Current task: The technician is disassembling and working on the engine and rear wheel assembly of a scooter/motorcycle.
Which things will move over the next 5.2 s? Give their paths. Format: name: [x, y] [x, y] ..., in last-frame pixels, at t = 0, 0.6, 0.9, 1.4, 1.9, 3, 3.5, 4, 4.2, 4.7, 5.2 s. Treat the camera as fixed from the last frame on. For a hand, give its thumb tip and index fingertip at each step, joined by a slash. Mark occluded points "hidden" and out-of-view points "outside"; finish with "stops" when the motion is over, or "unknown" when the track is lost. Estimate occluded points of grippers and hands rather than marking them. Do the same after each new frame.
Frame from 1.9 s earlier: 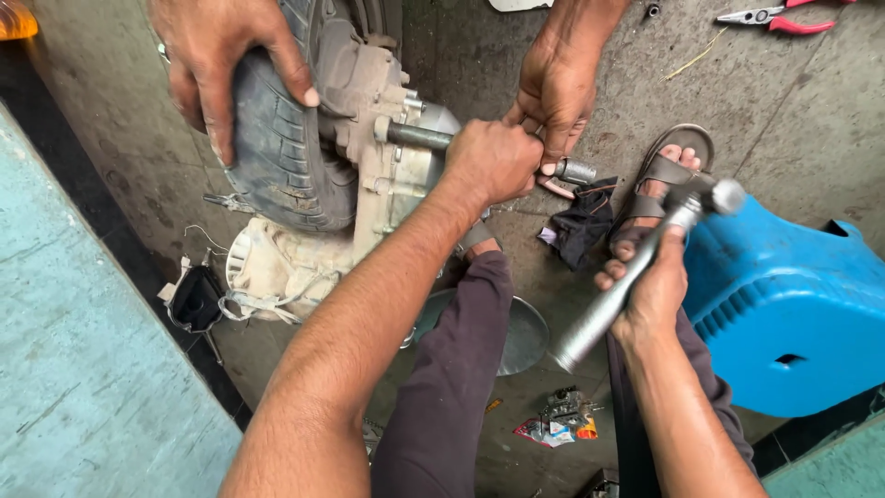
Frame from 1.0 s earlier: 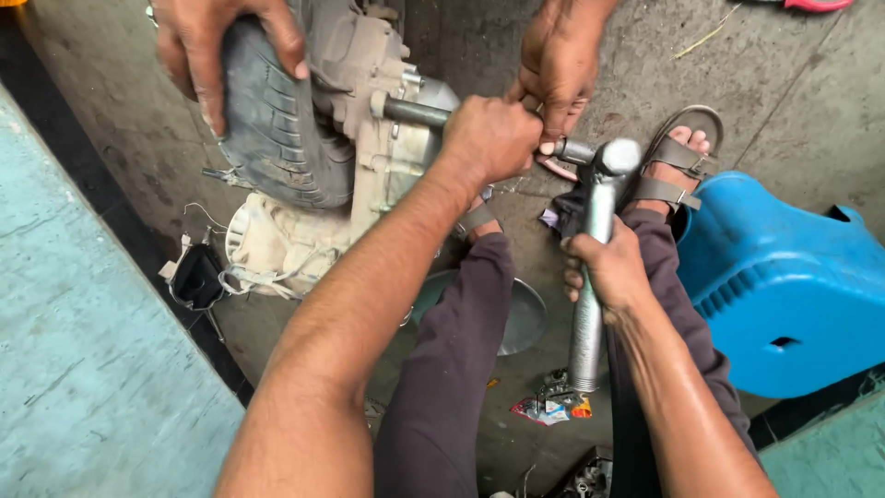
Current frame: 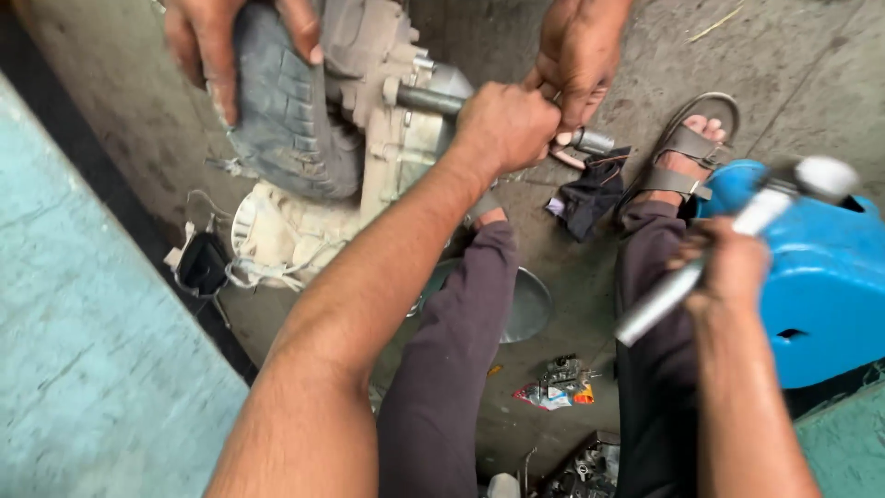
steel hammer: [740, 231] [696, 249] [786, 261] [784, 276] [691, 257] [692, 234] [643, 239] [616, 228] [630, 224] [770, 243] [685, 208]
long steel rod with socket end: [505, 119] [508, 127] [514, 111] [506, 123] [501, 122] [502, 118] [505, 118] [509, 110] [522, 110] [558, 106] [508, 94]
left hand: [533, 144]/[529, 135] [542, 142]/[532, 137] [541, 142]/[533, 139] [536, 141]/[530, 139] [538, 138]/[532, 137] [541, 136]/[536, 129] [542, 133]/[531, 125] [546, 137]/[534, 121] [564, 140]/[541, 121] [566, 131]/[567, 101] [562, 237]/[530, 188]
right hand: [703, 222]/[707, 230] [667, 237]/[670, 236] [732, 224]/[733, 230] [782, 238]/[782, 253] [663, 246]/[674, 233] [671, 223]/[679, 221] [619, 232]/[615, 224] [588, 229]/[598, 221] [601, 226]/[609, 219] [697, 249]/[715, 244] [659, 194]/[654, 216]

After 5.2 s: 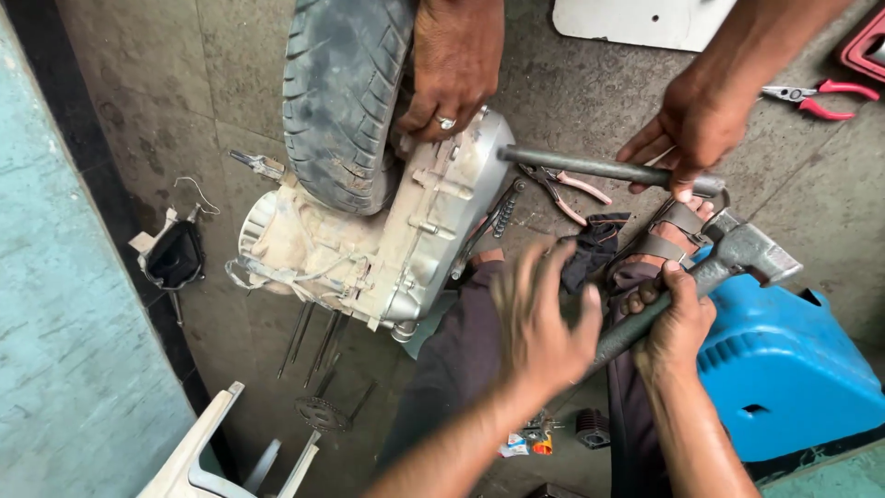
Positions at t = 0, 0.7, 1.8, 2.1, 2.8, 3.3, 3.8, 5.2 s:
steel hammer: [696, 284] [698, 290] [682, 296] [683, 301] [670, 289] [666, 290] [693, 314] [664, 327]
long steel rod with socket end: [611, 169] [611, 169] [611, 169] [611, 169] [611, 169] [611, 169] [611, 169] [630, 192]
left hand: [593, 294]/[571, 243] [600, 296]/[591, 281] [594, 288]/[588, 279] [570, 261]/[563, 247] [441, 141]/[421, 126] [447, 136]/[425, 135] [622, 178]/[613, 148] [743, 215]/[733, 211]
right hand: [673, 266]/[666, 286] [690, 271]/[680, 286] [659, 273]/[661, 279] [665, 272]/[667, 278] [648, 268]/[649, 272] [646, 268]/[648, 271] [695, 270]/[690, 281] [662, 270]/[661, 270]

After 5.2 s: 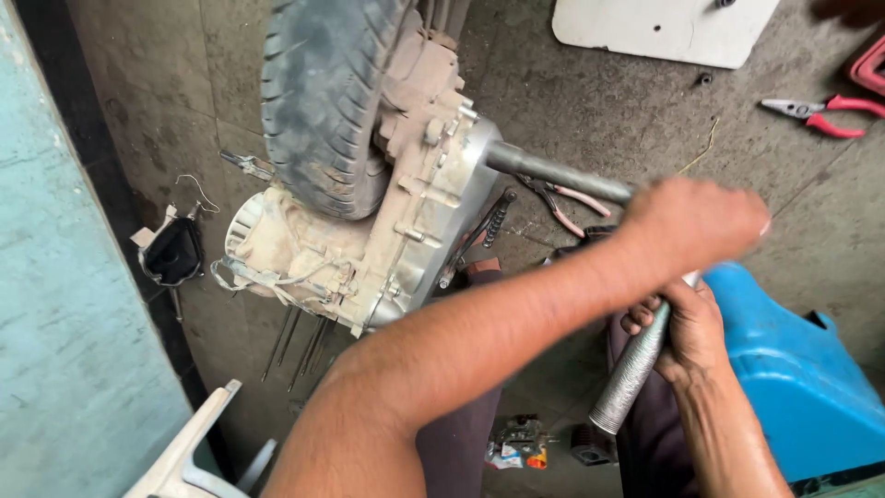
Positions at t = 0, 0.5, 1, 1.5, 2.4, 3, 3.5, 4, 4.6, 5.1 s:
steel hammer: [653, 332] [688, 291] [691, 293] [698, 295] [683, 249] [683, 228] [683, 223] [689, 244] [650, 317] [638, 311]
long steel rod with socket end: [618, 192] [562, 166] [543, 171] [661, 173] [563, 185] [558, 177] [567, 177] [556, 176] stops
left hand: [734, 220]/[725, 216] [652, 189]/[647, 179] [617, 200]/[617, 179] [685, 165]/[651, 183] [507, 130]/[508, 164] [493, 126]/[508, 162] [551, 176]/[543, 174] [610, 211]/[607, 206] [594, 215]/[588, 203] [588, 212]/[583, 205]
right hand: [652, 274]/[651, 275] [658, 281]/[671, 288] [667, 278]/[675, 289] [670, 275]/[663, 263] [639, 237]/[660, 237] [631, 220]/[655, 223] [629, 217]/[652, 219] [661, 227]/[692, 219] [688, 289]/[636, 297] [699, 294]/[641, 298]

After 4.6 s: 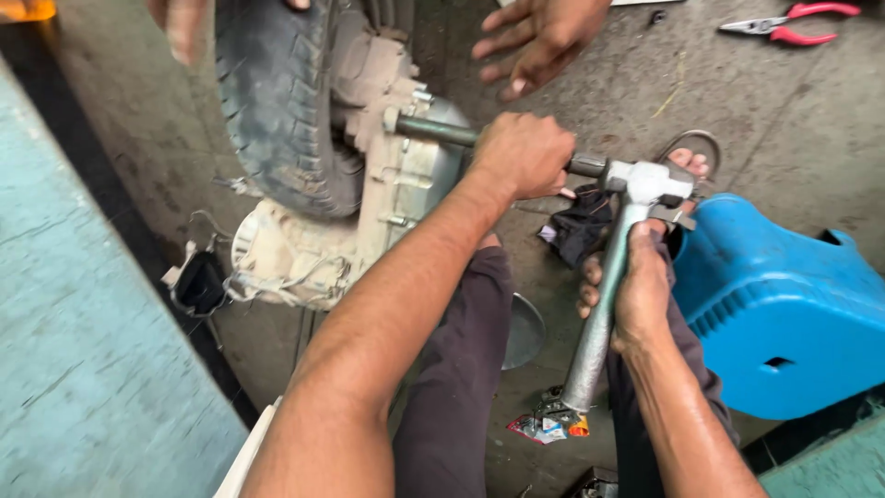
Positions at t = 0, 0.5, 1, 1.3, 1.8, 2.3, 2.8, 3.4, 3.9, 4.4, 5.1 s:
steel hammer: [619, 256] [610, 253] [655, 259] [678, 255] [616, 261] [650, 258] [634, 266] [683, 252] [673, 247] [690, 256] [740, 263]
right hand: [648, 222]/[605, 239] [663, 225]/[612, 240] [712, 238]/[649, 237] [727, 225]/[662, 243] [641, 227]/[601, 252] [694, 234]/[642, 251] [674, 226]/[626, 240] [743, 241]/[675, 244] [648, 248]/[662, 224] [651, 250]/[667, 243] [681, 248]/[697, 253]

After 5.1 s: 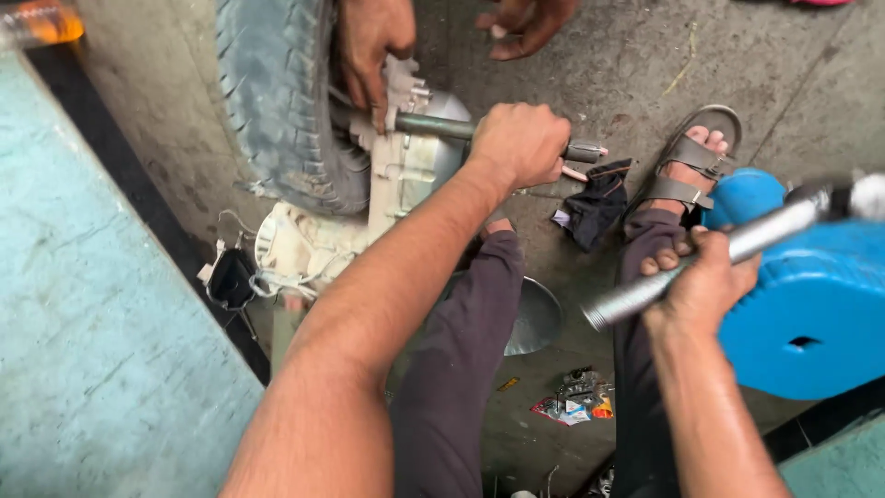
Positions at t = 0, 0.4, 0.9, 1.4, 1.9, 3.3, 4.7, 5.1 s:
steel hammer: [744, 243] [616, 238] [685, 240] [734, 233] [615, 230] [661, 236] [758, 262] [601, 240]
right hand: [683, 231]/[701, 235] [589, 256]/[605, 235] [636, 241]/[640, 247] [703, 228]/[712, 223] [584, 256]/[595, 233] [630, 254]/[640, 239] [739, 238]/[745, 236] [575, 259]/[584, 241]

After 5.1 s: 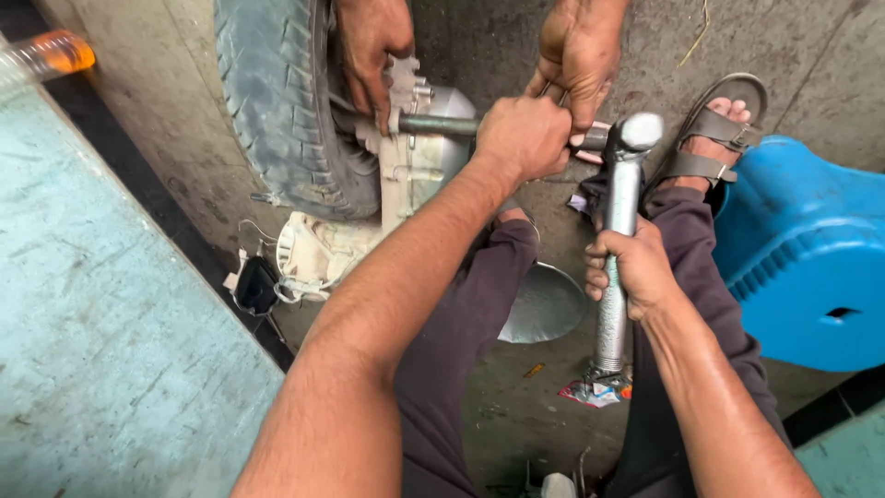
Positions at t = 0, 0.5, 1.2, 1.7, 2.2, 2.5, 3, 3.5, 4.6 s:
steel hammer: [618, 228] [771, 234] [802, 257] [757, 229] [614, 237] [791, 234] [723, 229] [666, 292] [545, 322]
long steel rod with socket end: [502, 131] [503, 128] [503, 133] [507, 137] [498, 133] [505, 134] [502, 136] [573, 162] [517, 374]
left hand: [557, 152]/[547, 142] [557, 147]/[549, 140] [553, 151]/[547, 143] [555, 157]/[549, 150] [551, 154]/[544, 142] [550, 156]/[547, 143] [553, 156]/[548, 147] [643, 188]/[622, 179] outside/[542, 443]
right hand: [592, 248]/[600, 230] [721, 207]/[719, 209] [773, 225]/[775, 244] [713, 232]/[732, 236] [585, 239]/[596, 230] [739, 228]/[756, 231] [691, 222]/[704, 227] [637, 288]/[649, 285] [513, 323]/[532, 309]

